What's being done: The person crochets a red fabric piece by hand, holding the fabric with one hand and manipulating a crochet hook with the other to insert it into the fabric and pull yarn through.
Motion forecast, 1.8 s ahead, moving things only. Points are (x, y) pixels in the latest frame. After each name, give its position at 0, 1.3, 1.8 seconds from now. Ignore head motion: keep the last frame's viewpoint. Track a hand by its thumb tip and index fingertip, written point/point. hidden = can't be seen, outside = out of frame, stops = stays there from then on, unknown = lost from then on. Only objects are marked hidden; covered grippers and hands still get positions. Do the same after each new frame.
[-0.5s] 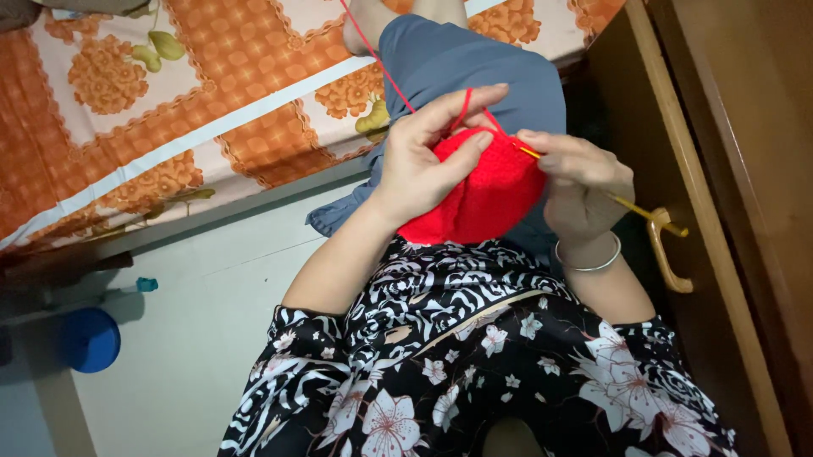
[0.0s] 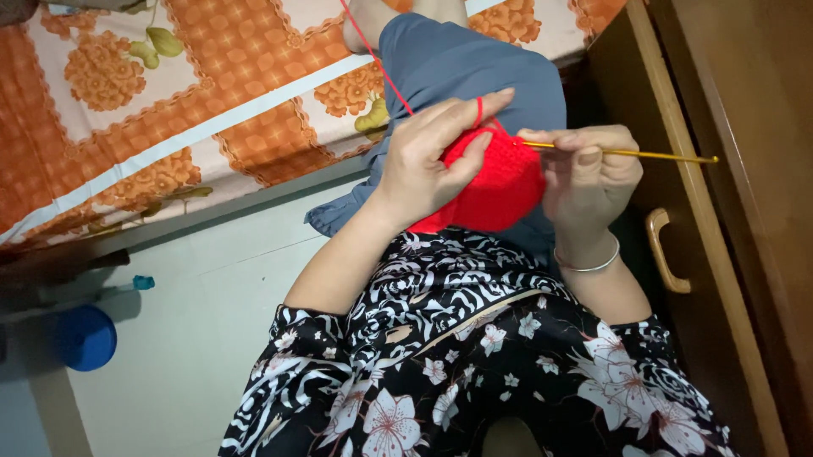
red crocheted fabric piece: (489, 188) (485, 203) (468, 210)
gold crochet hook: (615, 151) (580, 157) (615, 146)
left hand: (493, 130)/(509, 96) (503, 148)/(501, 80) (493, 158)/(509, 101)
right hand: (604, 149)/(570, 152) (536, 154)/(530, 136) (586, 144)/(557, 144)

